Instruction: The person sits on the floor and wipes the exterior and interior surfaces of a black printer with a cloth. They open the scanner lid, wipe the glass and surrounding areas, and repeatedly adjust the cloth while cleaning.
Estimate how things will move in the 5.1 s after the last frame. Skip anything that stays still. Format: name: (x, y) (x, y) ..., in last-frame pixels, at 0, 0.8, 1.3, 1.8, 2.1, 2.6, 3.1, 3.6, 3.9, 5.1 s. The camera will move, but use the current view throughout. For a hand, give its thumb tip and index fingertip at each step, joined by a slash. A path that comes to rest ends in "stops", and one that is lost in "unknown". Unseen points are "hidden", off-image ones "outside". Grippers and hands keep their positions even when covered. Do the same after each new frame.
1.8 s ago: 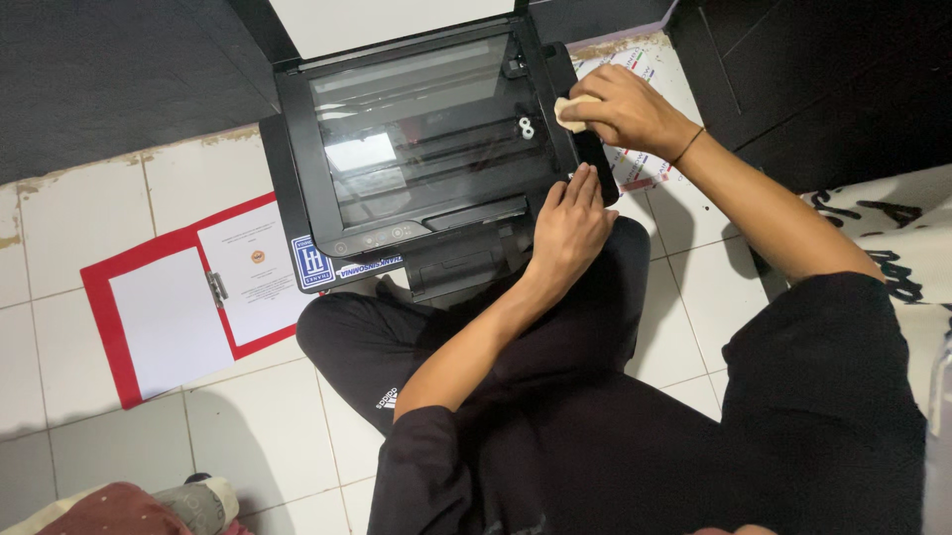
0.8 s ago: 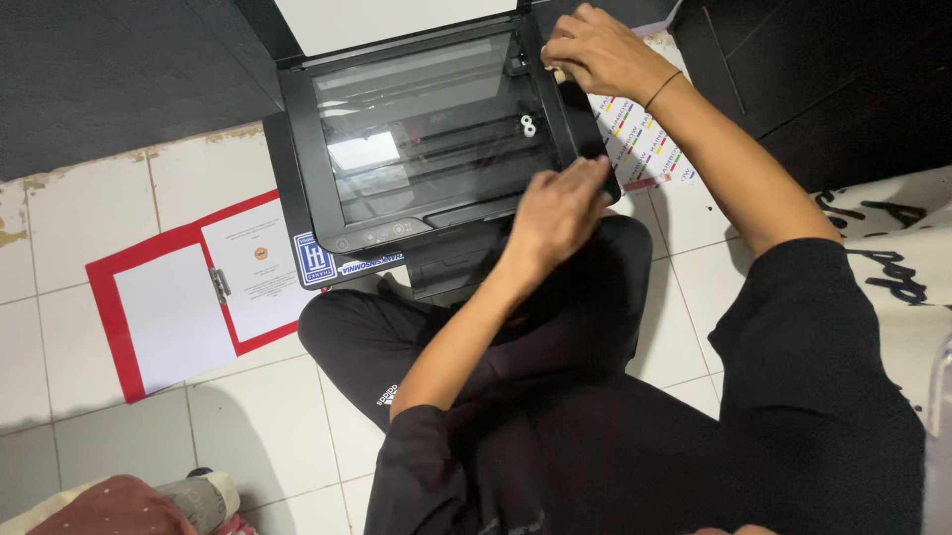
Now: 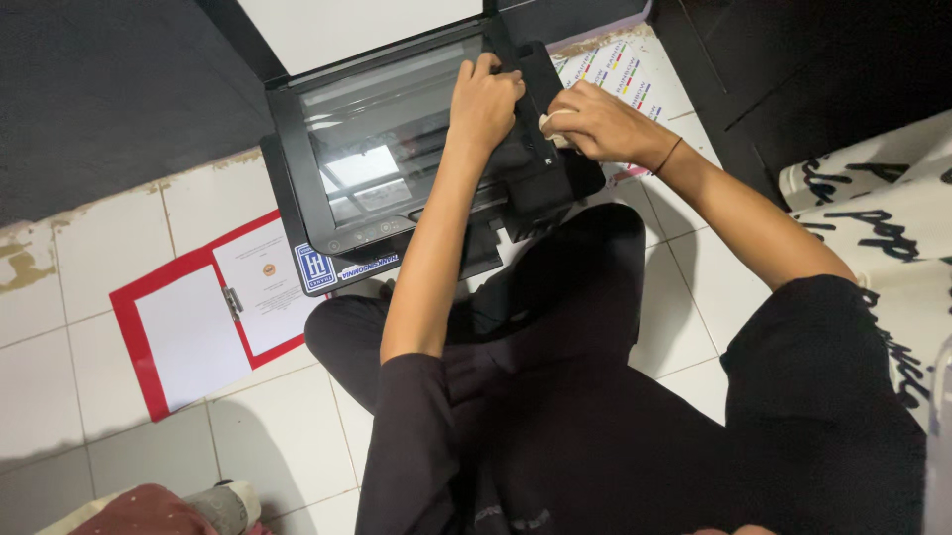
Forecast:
beige cleaning cloth: (556, 129) (580, 46) (557, 132) (601, 166) (612, 171) (642, 159) (651, 168) (647, 179) (669, 165) (592, 49)
left hand: (506, 97)/(517, 86) (499, 100)/(522, 87) (499, 101)/(520, 83) (562, 104)/(574, 86) (599, 131)/(597, 137) (620, 116)/(622, 132) (628, 111)/(643, 124) (638, 132)/(653, 147) (620, 134)/(635, 147) (615, 179)/(593, 141)
right hand: (568, 132)/(549, 135) (552, 100)/(536, 98) (575, 138)/(560, 144) (626, 108)/(620, 85) (649, 97)/(628, 100) (647, 171)/(675, 101) (677, 141)/(664, 130) (667, 154)/(660, 142) (734, 124)/(703, 117) (529, 21)/(522, 6)

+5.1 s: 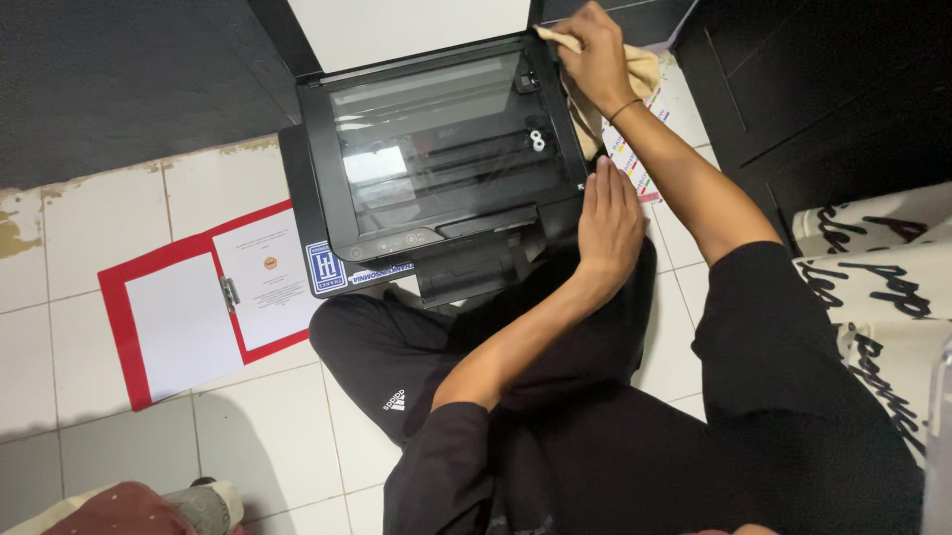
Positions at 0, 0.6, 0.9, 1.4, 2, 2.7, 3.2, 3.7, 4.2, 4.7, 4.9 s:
beige cleaning cloth: (625, 77) (558, 56) (562, 78) (577, 113) (592, 149) (604, 182) (693, 229) (587, 298) (517, 357) (553, 340) (565, 331)
left hand: (636, 208)/(618, 168) (629, 212)/(618, 174) (629, 208)/(620, 173) (650, 235)/(639, 199) (639, 257)/(628, 222) (633, 258)/(624, 224) (640, 293)/(638, 254) (590, 341)/(564, 285) (506, 343)/(498, 335) (548, 326)/(535, 306) (561, 306)/(553, 283)
right hand: (566, 43)/(561, 28) (580, 71)/(545, 56) (593, 96)/(555, 79) (604, 133)/(570, 114) (617, 172)/(588, 150) (617, 200)/(596, 184) (721, 188)/(723, 177) (629, 267)/(615, 249) (522, 350)/(539, 311) (576, 313)/(599, 276) (574, 300)/(579, 279)

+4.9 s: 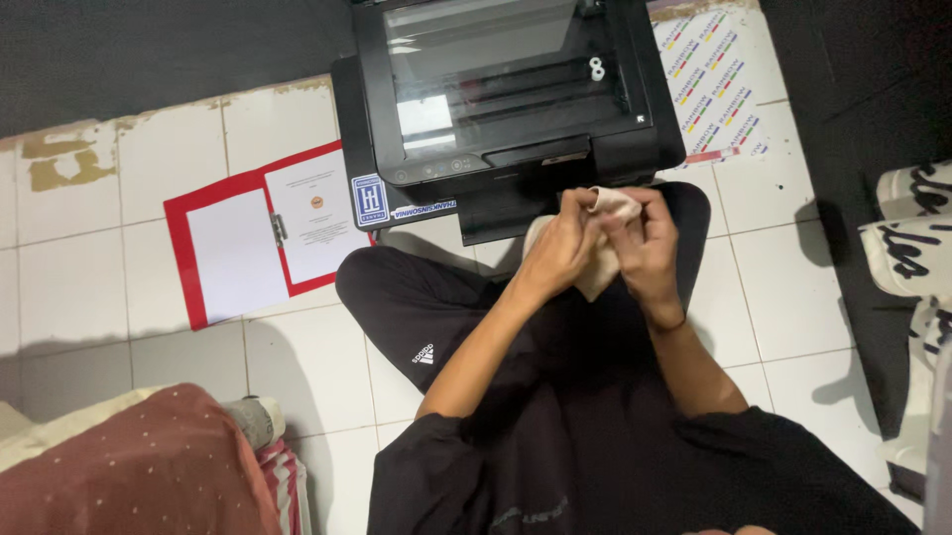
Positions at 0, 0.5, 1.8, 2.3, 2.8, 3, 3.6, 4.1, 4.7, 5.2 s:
beige cleaning cloth: (602, 245) (645, 175) (615, 177) (593, 168) (579, 177) (578, 177) (595, 181) (512, 186) (468, 175) (421, 217)
left hand: (601, 219)/(594, 196) (460, 119)/(442, 93) (407, 82)/(381, 54) (406, 87)/(383, 58) (407, 86)/(382, 57) (405, 85)/(381, 57) (397, 90)/(384, 64) (369, 95)/(370, 70) (345, 189)/(408, 169) (347, 201)/(364, 183)
right hand: (615, 213)/(622, 193) (663, 136)/(675, 131) (526, 142)/(524, 132) (517, 152)/(507, 133) (586, 127)/(580, 116) (590, 125)/(585, 113) (523, 145)/(516, 131) (495, 141)/(487, 130) (503, 115)/(491, 102) (457, 195)/(452, 181)

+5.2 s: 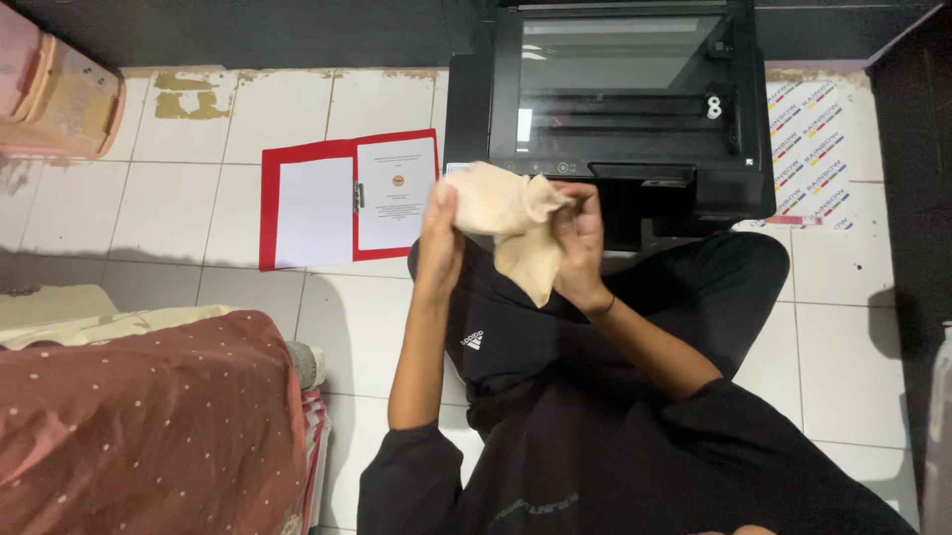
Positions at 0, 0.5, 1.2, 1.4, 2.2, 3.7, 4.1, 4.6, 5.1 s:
beige cleaning cloth: (513, 220) (455, 127) (461, 113) (463, 109) (473, 56) (470, 77) (467, 85) (469, 78) (472, 64)
left hand: (448, 187)/(465, 174) (426, 60)/(438, 68) (451, 34)/(429, 10) (465, 43)/(458, 29) outside (473, 28)/(480, 24) (468, 59)/(478, 57) (468, 44)/(476, 40) (474, 11)/(485, 8)
right hand: (558, 209)/(557, 194) (474, 197)/(487, 153) (474, 66)/(473, 62) (479, 64)/(490, 48) (492, 46)/(490, 8) (488, 38)/(488, 32) (499, 96)/(482, 64) (507, 59)/(493, 29) (512, 14)/outside

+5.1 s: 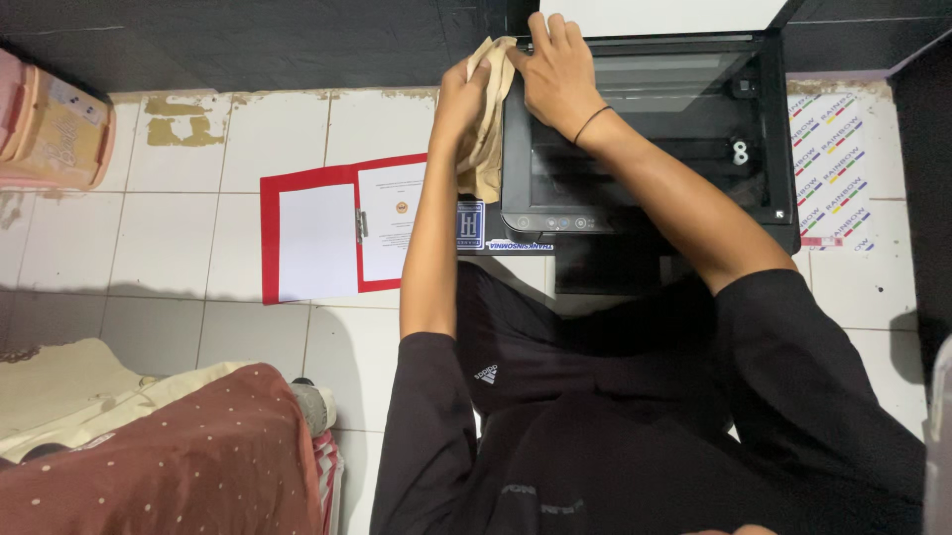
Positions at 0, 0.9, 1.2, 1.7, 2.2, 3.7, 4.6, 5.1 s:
beige cleaning cloth: (485, 119) (485, 167) (484, 183) (490, 202) (503, 196) (488, 124) (485, 192) (535, 247)
left hand: (486, 61)/(496, 55) (483, 143)/(491, 125) (478, 170)/(488, 148) (485, 196)/(488, 163) (494, 177)/(485, 172) (498, 50)/(489, 46) (492, 154)/(483, 152) (524, 173)/(524, 166)
right hand: (530, 71)/(515, 49) (526, 176)/(512, 153) (530, 203)/(508, 186) (549, 218)/(513, 219) (554, 224)/(525, 197) (512, 89)/(510, 60) (513, 224)/(497, 193) (568, 296)/(588, 191)

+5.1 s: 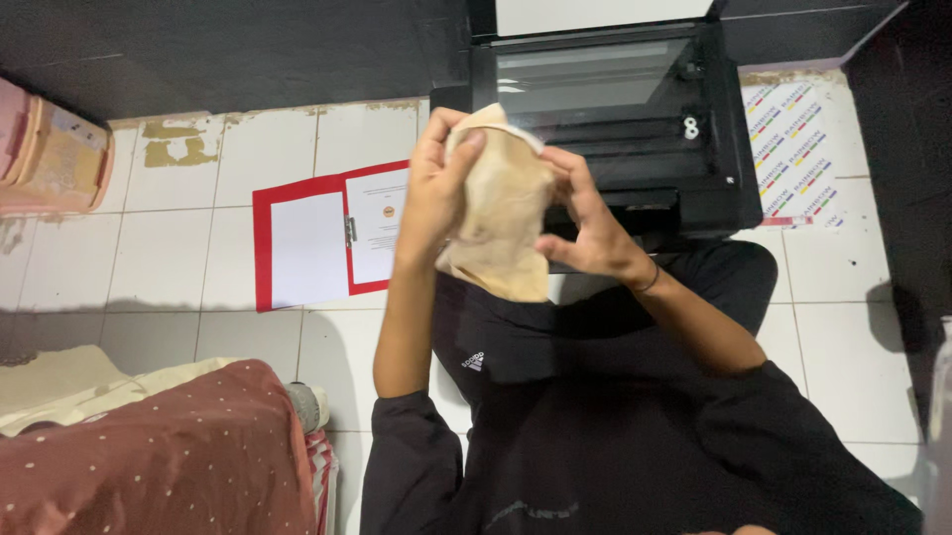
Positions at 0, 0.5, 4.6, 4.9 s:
beige cleaning cloth: (498, 205) (708, 236) outside outside
left hand: (481, 135)/(482, 131) (693, 161)/(690, 149) unknown
right hand: (533, 250)/(542, 152) (700, 262)/(737, 192) outside outside

